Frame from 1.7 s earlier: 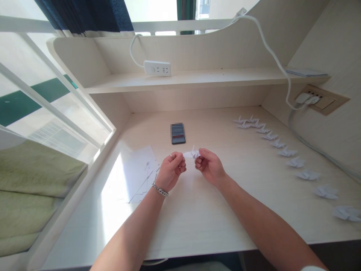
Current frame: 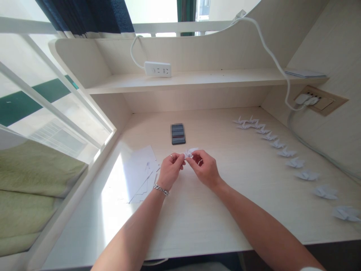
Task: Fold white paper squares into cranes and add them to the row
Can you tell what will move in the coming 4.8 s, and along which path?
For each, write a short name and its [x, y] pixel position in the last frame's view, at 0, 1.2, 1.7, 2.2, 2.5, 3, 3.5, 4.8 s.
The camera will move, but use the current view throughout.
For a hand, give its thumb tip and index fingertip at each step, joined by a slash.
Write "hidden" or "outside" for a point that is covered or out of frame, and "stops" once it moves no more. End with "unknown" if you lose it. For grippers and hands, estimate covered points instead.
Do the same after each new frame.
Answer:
white paper crane: [190, 154] [205, 147] [239, 138] [244, 130] [244, 129] [244, 129] [244, 129] [247, 132]
left hand: [186, 154]/[184, 162] [188, 164]/[186, 168] [191, 163]/[189, 167] [192, 163]/[188, 168] [192, 163]/[189, 167] [192, 163]/[189, 167] [192, 163]/[189, 168] [123, 189]/[114, 191]
right hand: [189, 159]/[191, 156] [208, 148]/[208, 151] [246, 139]/[244, 139] [250, 130]/[249, 130] [250, 130]/[249, 130] [250, 130]/[249, 130] [249, 131]/[249, 130] [206, 168]/[207, 168]

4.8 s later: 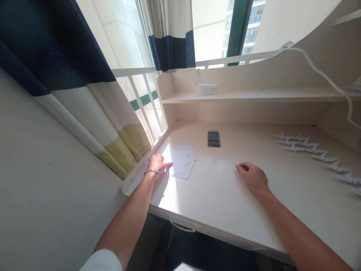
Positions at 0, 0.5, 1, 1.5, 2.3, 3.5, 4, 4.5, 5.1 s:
white paper square: [179, 158] [179, 158] [184, 162] [220, 170] [225, 164] [224, 173] [224, 172] [224, 176] [223, 177]
left hand: [170, 163]/[164, 163] [171, 162]/[164, 163] [179, 156]/[177, 160] [212, 155]/[211, 159] [207, 159]/[210, 152] [220, 172]/[221, 174] [219, 164]/[216, 163] stops
right hand: [238, 165]/[238, 167] [238, 166]/[239, 167] [236, 164]/[236, 166] [229, 161]/[229, 166] [235, 160]/[235, 163] [236, 175]/[231, 174] [233, 167]/[234, 168] stops

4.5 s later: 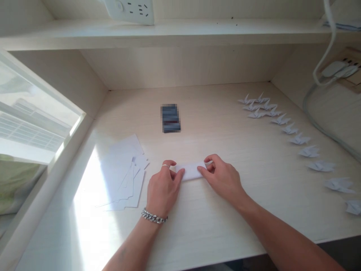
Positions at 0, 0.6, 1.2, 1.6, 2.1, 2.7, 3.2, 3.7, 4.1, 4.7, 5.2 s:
left hand: [182, 170]/[176, 167] [181, 169]/[175, 168] [182, 169]/[174, 165] [182, 169]/[174, 168] [181, 168]/[174, 169] [181, 168]/[174, 172] [181, 168]/[175, 173] [181, 168]/[174, 175] [181, 168]/[174, 175] [185, 169]/[179, 171] [186, 169]/[178, 170]
right hand: [201, 168]/[205, 164] [202, 168]/[204, 169] [202, 167]/[201, 167] [202, 167]/[201, 167] [203, 166]/[201, 167] [203, 166]/[201, 166] [202, 166]/[202, 165] [203, 166]/[202, 166] [203, 166]/[202, 166] [203, 167]/[202, 166] [197, 178]/[191, 175]

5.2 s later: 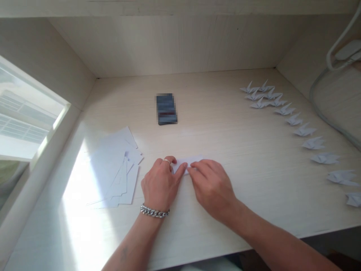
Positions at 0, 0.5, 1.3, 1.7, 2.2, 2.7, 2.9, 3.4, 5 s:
white paper square: [188, 166] [188, 168] [188, 167] [189, 166] [190, 165] [191, 166] [190, 168] [192, 169] [197, 175]
left hand: [183, 164]/[175, 165] [169, 169]/[163, 166] [177, 170]/[176, 159] [172, 160]/[170, 160] [183, 188]/[188, 170] [181, 192]/[186, 175] [174, 196]/[174, 178] [192, 196]/[191, 175] [186, 178]/[187, 183]
right hand: [195, 174]/[188, 170] [185, 189]/[181, 175] [185, 190]/[181, 172] [186, 189]/[180, 173] [190, 189]/[187, 170] [182, 199]/[184, 173] [179, 203]/[182, 176] [199, 193]/[197, 172] [196, 180]/[191, 183]

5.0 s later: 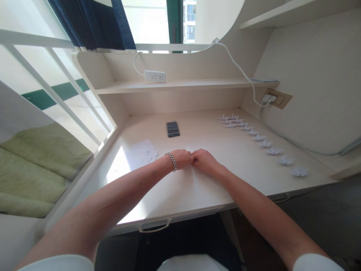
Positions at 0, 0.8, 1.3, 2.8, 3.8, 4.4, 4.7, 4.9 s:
white paper square: [192, 160] [179, 155] [186, 153] [182, 153] [177, 156] stops
left hand: [185, 162]/[186, 165] [173, 150]/[174, 153] [171, 151]/[172, 154] [181, 149]/[177, 152] [181, 150]/[180, 149] stops
right hand: [192, 162]/[189, 166] [191, 149]/[190, 153] [188, 149]/[188, 151] [185, 144]/[185, 146] [184, 150]/[183, 148] [185, 148]/[183, 146] stops

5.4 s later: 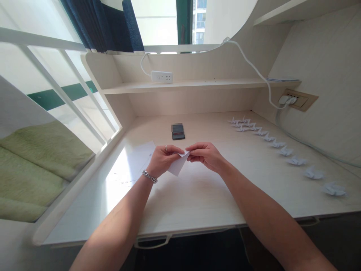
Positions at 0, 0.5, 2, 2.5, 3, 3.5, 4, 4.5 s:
left hand: [183, 153]/[183, 154] [184, 157]/[184, 155] [180, 149]/[180, 149] [183, 154]/[182, 153] [178, 148]/[179, 147] [184, 154]/[181, 152] stops
right hand: [191, 153]/[187, 150] [185, 153]/[184, 155] [186, 151]/[186, 151] [184, 155]/[183, 154] stops

